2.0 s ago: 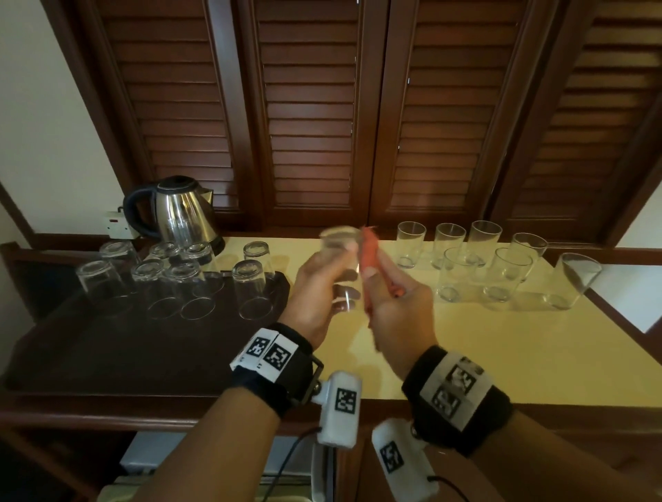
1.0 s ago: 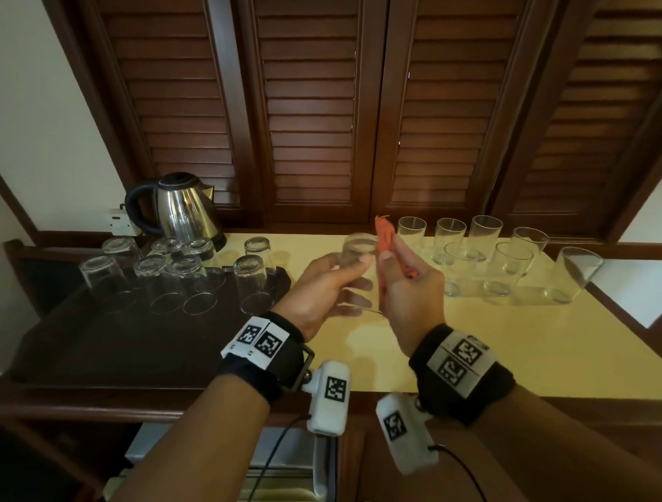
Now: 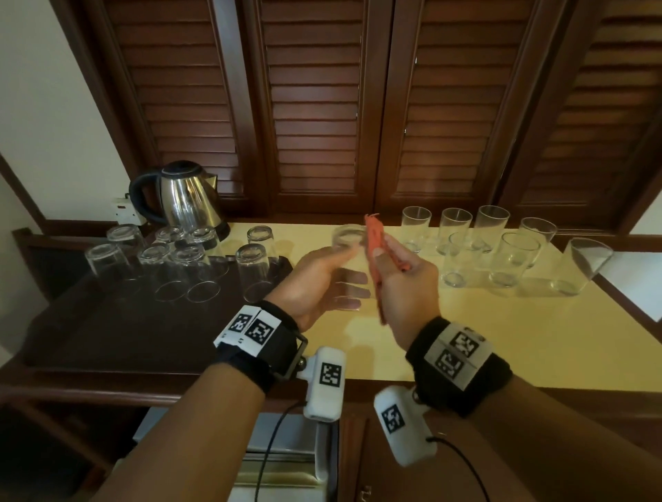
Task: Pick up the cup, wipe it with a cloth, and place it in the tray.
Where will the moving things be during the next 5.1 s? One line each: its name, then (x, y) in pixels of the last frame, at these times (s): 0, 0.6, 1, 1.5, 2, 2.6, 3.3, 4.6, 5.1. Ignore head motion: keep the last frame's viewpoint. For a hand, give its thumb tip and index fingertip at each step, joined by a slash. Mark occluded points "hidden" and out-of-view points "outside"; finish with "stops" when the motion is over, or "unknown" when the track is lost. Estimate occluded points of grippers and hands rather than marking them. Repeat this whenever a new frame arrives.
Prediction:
clear drinking glass: (351, 265) (359, 264) (351, 263) (351, 263) (356, 260) (368, 269) (356, 256) (359, 257) (370, 265)
red cloth: (374, 250) (385, 245) (374, 262) (377, 261) (381, 257) (394, 246) (385, 253) (388, 252) (396, 245)
left hand: (353, 239)/(363, 252) (365, 239)/(367, 248) (352, 234)/(367, 245) (359, 228)/(371, 250) (364, 229)/(376, 247) (372, 238)/(386, 248) (370, 228)/(379, 247) (376, 231)/(382, 245) (378, 239)/(378, 250)
right hand: (375, 248)/(380, 223) (385, 251)/(385, 224) (376, 263)/(385, 233) (380, 262)/(388, 233) (387, 257)/(393, 228) (395, 251)/(400, 222) (391, 256)/(398, 225) (390, 257)/(393, 226) (397, 249)/(399, 218)

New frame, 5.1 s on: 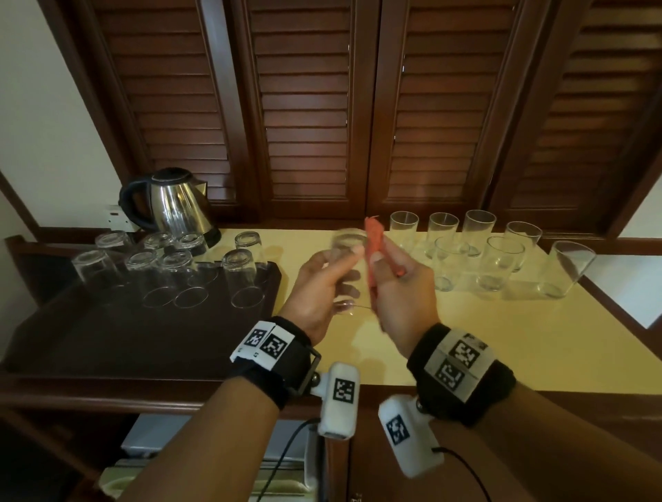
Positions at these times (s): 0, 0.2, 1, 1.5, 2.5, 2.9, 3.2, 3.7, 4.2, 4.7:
clear drinking glass: (351, 269) (359, 278) (362, 273) (355, 276) (340, 273) (352, 265) (341, 259) (339, 260) (341, 268) (345, 272)
red cloth: (374, 248) (380, 248) (388, 246) (379, 254) (363, 266) (378, 248) (368, 251) (366, 244) (366, 243) (367, 253)
left hand: (357, 243)/(360, 254) (359, 249)/(362, 262) (366, 252)/(364, 261) (360, 252)/(364, 260) (345, 243)/(359, 255) (359, 241)/(361, 249) (354, 238)/(358, 248) (341, 236)/(347, 247) (341, 241)/(346, 252) (343, 245)/(351, 254)
right hand: (376, 252)/(377, 222) (380, 250)/(381, 227) (386, 249)/(388, 226) (379, 257)/(384, 232) (366, 266)/(371, 240) (381, 252)/(377, 229) (369, 254)/(370, 229) (364, 247)/(366, 225) (364, 246)/(367, 224) (367, 253)/(369, 230)

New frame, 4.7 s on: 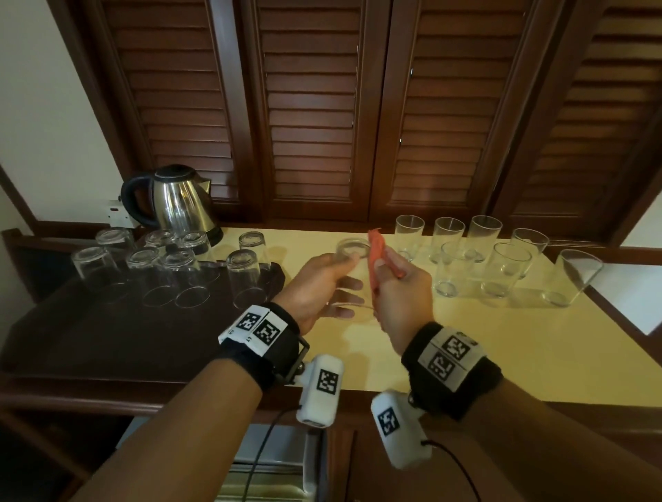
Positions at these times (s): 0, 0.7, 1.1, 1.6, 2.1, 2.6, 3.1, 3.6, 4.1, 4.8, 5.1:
clear drinking glass: (353, 276) (342, 270) (348, 283) (334, 283) (332, 290) (341, 291) (343, 295) (358, 296) (357, 291) (349, 288) (349, 285)
red cloth: (376, 258) (365, 257) (367, 256) (338, 261) (329, 269) (340, 270) (340, 272) (351, 267) (357, 266) (352, 266) (357, 260)
left hand: (352, 249)/(359, 259) (351, 237)/(361, 256) (368, 272)/(352, 268) (346, 296)/(322, 258) (348, 306)/(320, 267) (355, 309)/(329, 274) (358, 312)/(336, 277) (371, 309)/(344, 266) (371, 306)/(347, 267) (366, 300)/(342, 264) (365, 299)/(339, 260)
right hand: (376, 259)/(379, 234) (369, 258)/(370, 234) (372, 251)/(354, 237) (363, 265)/(337, 257) (356, 281)/(328, 269) (368, 282)/(340, 270) (371, 288)/(344, 276) (381, 286)/(351, 272) (380, 282)/(353, 274) (383, 274)/(352, 269) (384, 274)/(358, 265)

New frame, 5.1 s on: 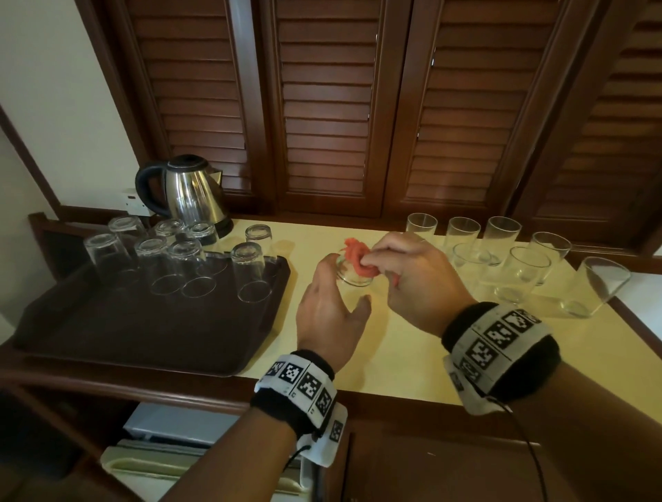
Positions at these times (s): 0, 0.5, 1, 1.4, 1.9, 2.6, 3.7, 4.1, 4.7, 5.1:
clear drinking glass: (352, 284) (354, 288) (356, 299) (362, 299) (367, 297) (314, 282) (331, 285) (308, 293) (238, 288) (200, 294)
red cloth: (360, 259) (364, 270) (360, 284) (358, 275) (366, 273) (378, 291) (336, 308) (314, 319) (236, 301) (194, 306)
left hand: (367, 299)/(342, 258) (364, 302)/(343, 264) (372, 314)/(351, 279) (376, 315)/(352, 278) (380, 314)/(357, 276) (307, 263)/(306, 266) (318, 253)/(305, 257) (301, 267)/(286, 264) (227, 263)/(219, 262) (190, 270)/(184, 266)
right hand: (388, 275)/(360, 264) (394, 286)/(363, 277) (391, 295)/(360, 290) (388, 294)/(358, 288) (395, 288)/(365, 279) (372, 295)/(364, 276) (345, 328)/(297, 282) (320, 338)/(271, 290) (226, 337)/(211, 280) (189, 343)/(162, 298)

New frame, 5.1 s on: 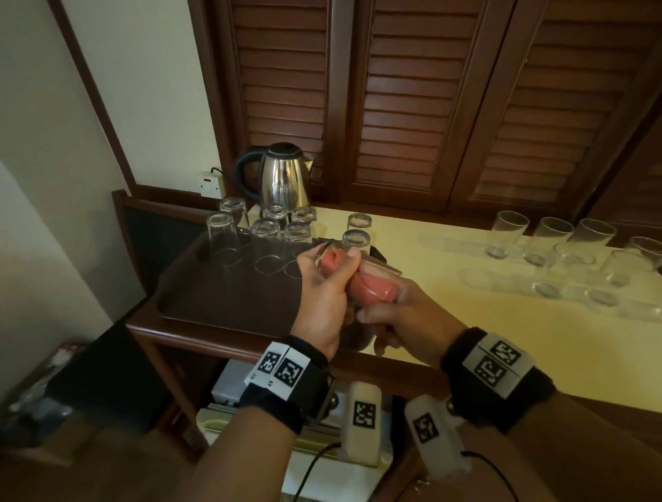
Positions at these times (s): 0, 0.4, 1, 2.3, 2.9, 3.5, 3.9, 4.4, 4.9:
clear drinking glass: (358, 273) (341, 273) (327, 267) (332, 279) (330, 286) (336, 283) (326, 288) (318, 290) (322, 275)
red cloth: (365, 284) (345, 287) (328, 285) (340, 291) (333, 309) (343, 296) (329, 308) (319, 310) (328, 288)
left hand: (357, 251)/(337, 248) (338, 250)/(319, 244) (328, 243)/(306, 236) (329, 257)/(310, 250) (333, 263)/(309, 257) (341, 261)/(317, 252) (322, 262)/(307, 258) (313, 264)/(298, 263) (321, 259)/(303, 248)
right hand: (358, 317)/(338, 275) (336, 317)/(315, 282) (332, 306)/(300, 271) (330, 326)/(314, 303) (337, 327)/(306, 300) (335, 329)/(316, 304) (332, 330)/(295, 294) (319, 330)/(287, 298) (309, 323)/(299, 294)

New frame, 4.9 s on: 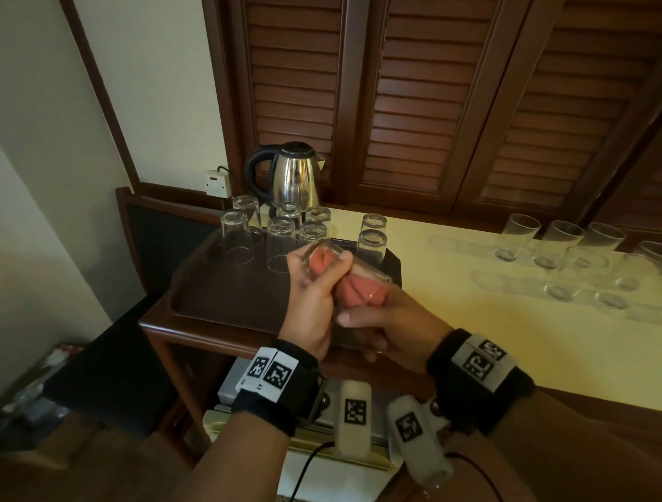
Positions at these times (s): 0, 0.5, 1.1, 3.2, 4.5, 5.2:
clear drinking glass: (348, 273) (349, 281) (346, 291) hidden (221, 256) hidden
red cloth: (356, 287) (355, 297) (351, 308) hidden hidden hidden
left hand: (348, 257)/(327, 246) (345, 257)/(323, 253) (348, 270)/(326, 262) unknown
right hand: (337, 322)/(326, 292) (352, 323)/(326, 289) (347, 341)/(323, 314) unknown

